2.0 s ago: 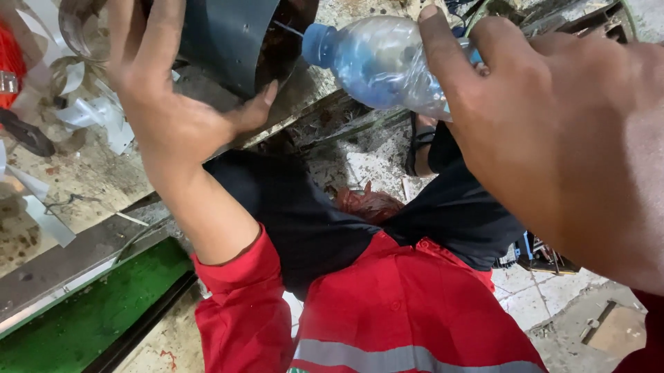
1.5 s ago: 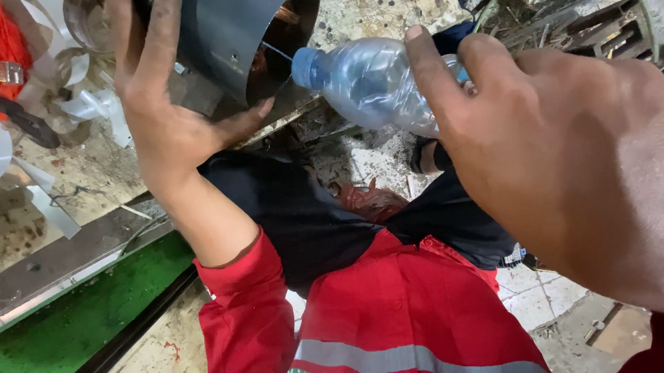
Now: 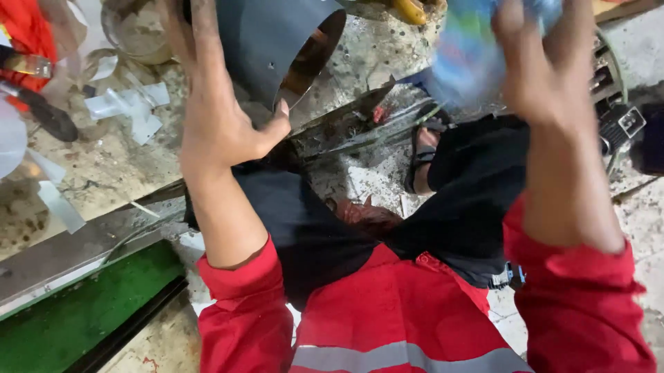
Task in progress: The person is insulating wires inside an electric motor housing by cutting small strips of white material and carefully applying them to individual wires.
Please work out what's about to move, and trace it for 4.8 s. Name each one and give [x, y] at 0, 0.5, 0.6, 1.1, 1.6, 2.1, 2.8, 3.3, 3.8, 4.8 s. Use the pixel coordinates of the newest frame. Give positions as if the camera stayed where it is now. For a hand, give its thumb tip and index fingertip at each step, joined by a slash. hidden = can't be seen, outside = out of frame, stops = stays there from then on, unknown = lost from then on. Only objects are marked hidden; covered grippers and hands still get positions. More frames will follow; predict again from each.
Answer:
grey cylindrical motor housing: [272, 44] [275, 44] [276, 47] [270, 52] [263, 22] [268, 37] [285, 59] [282, 37] hidden hidden
metal air blow gun with green hose: hidden hidden hidden hidden hidden [309, 154] [338, 222] [600, 137] [362, 118] [349, 69]
left hand: [290, 94]/[204, 3] [280, 95]/[201, 15] [280, 93]/[204, 23] [290, 96]/[195, 16] [249, 93]/outside [247, 74]/outside [249, 117]/[236, 88] [311, 39]/outside unknown

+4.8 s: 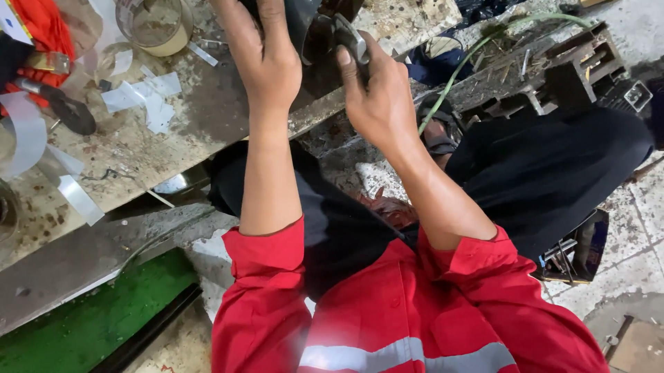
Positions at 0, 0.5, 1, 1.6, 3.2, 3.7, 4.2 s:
grey cylindrical motor housing: hidden hidden [297, 20] [303, 4] [288, 16] [289, 12] [281, 13]
metal air blow gun with green hose: [349, 39] [355, 32] [354, 35] [360, 26] [354, 12] [364, 12] [364, 7]
right hand: [339, 54]/[339, 53] [346, 47]/[352, 22] [345, 51]/[342, 54] [356, 43]/[352, 59] [347, 36]/outside [354, 31]/[358, 50] [362, 24]/[349, 43]

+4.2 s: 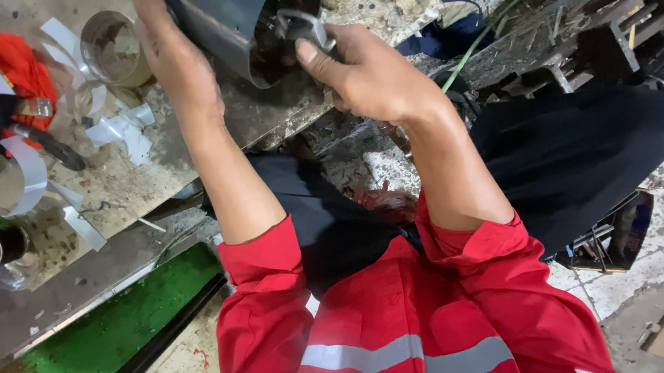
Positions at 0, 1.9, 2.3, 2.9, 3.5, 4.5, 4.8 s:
grey cylindrical motor housing: [237, 31] hidden [244, 41] [241, 39] [234, 36] [251, 28] [251, 28]
metal air blow gun with green hose: [306, 29] [288, 46] [303, 46] [309, 47] [299, 46] [349, 124] [324, 142]
right hand: [302, 53]/[301, 65] [292, 65]/[303, 31] [289, 70]/[295, 68] [299, 69]/[315, 86] [289, 68]/[295, 33] [329, 154]/[338, 109] [313, 167]/[322, 126]

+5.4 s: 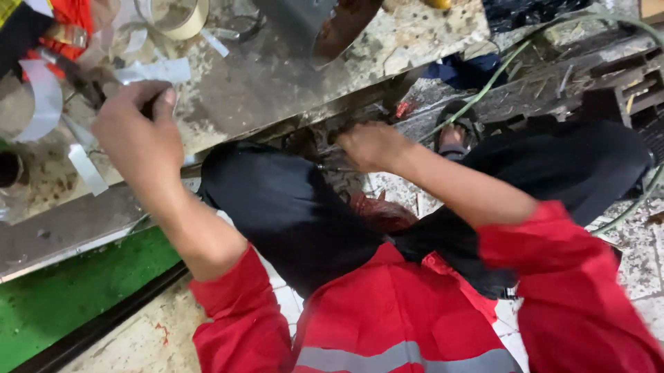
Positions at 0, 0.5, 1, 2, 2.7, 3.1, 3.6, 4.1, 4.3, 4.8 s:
grey cylindrical motor housing: [322, 25] [322, 25] [322, 25] [322, 25] [322, 25] [322, 25] [322, 25] [322, 25] [316, 9] [311, 12]
small white insulation strip: hidden hidden [404, 21] [378, 82] [387, 87] [381, 80] [367, 79] [345, 26] hidden hidden
left hand: [176, 94]/[167, 86] [122, 50]/[112, 47] [383, 16]/[380, 3] [381, 92]/[370, 79] [392, 99]/[379, 74] [387, 84]/[378, 69] [367, 81]/[361, 70] [313, 73]/outside [333, 70]/[232, 5] [329, 57]/outside
right hand: [345, 156]/[342, 147] [381, 87]/[381, 81] [396, 68]/[419, 16] [390, 85]/[392, 74] [398, 97]/[394, 78] [394, 78]/[392, 72] [372, 87]/[378, 73] [356, 33]/[358, 28] [351, 30]/[354, 23] [349, 32]/[352, 23]

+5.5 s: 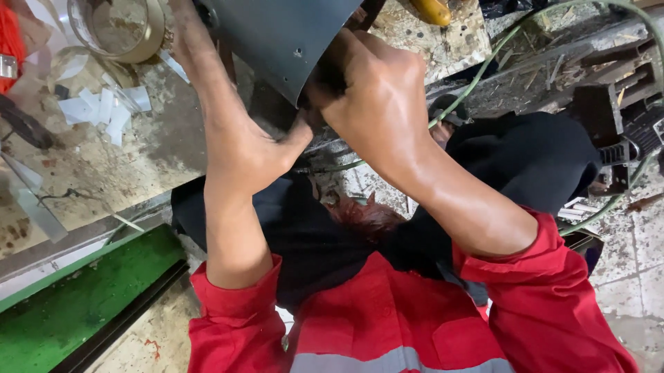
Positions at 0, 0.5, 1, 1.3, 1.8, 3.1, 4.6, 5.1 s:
grey cylindrical motor housing: [280, 36] [281, 38] [278, 38] [275, 35] [271, 37] [282, 50] [291, 47] [291, 47]
small white insulation strip: hidden hidden hidden hidden hidden hidden [384, 151] [394, 131]
left hand: [308, 103]/[190, 20] [308, 101]/[189, 19] [307, 96]/[195, 31] [314, 92]/[193, 26] [305, 93]/[191, 34] [309, 86]/[198, 29] [377, 164]/[384, 143] [391, 146]/[393, 112]
right hand: [326, 71]/[328, 55] [324, 74]/[319, 44] [331, 70]/[325, 55] [323, 72]/[322, 49] [324, 61]/[322, 51] [330, 48]/[338, 28] [390, 162]/[407, 146] unknown

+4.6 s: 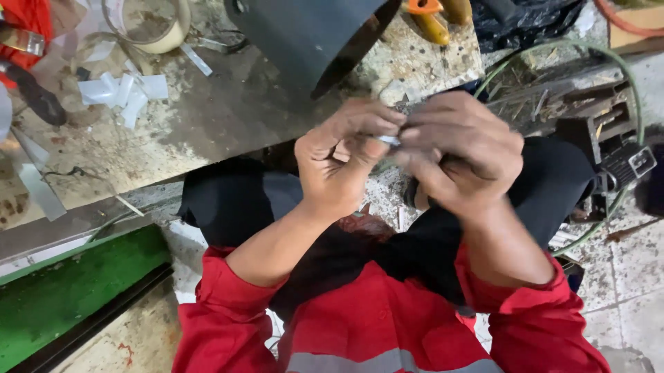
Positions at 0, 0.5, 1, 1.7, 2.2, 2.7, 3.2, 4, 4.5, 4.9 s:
small white insulation strip: [388, 140] [398, 122] [414, 121] [421, 119] [426, 119] [427, 122] [432, 124] [437, 131] [457, 156] [446, 169]
large dark scissors with orange handle: hidden hidden [535, 36] [435, 177] [438, 179] [438, 180] [439, 175] [439, 168] [533, 162] [515, 147]
left hand: [383, 148]/[389, 132] [395, 135]/[399, 105] [408, 132]/[411, 103] [413, 126]/[414, 110] [419, 125]/[417, 108] [419, 128]/[420, 113] [426, 132]/[426, 115] [432, 139]/[430, 118] [457, 161]/[463, 146] [430, 170]/[450, 161]

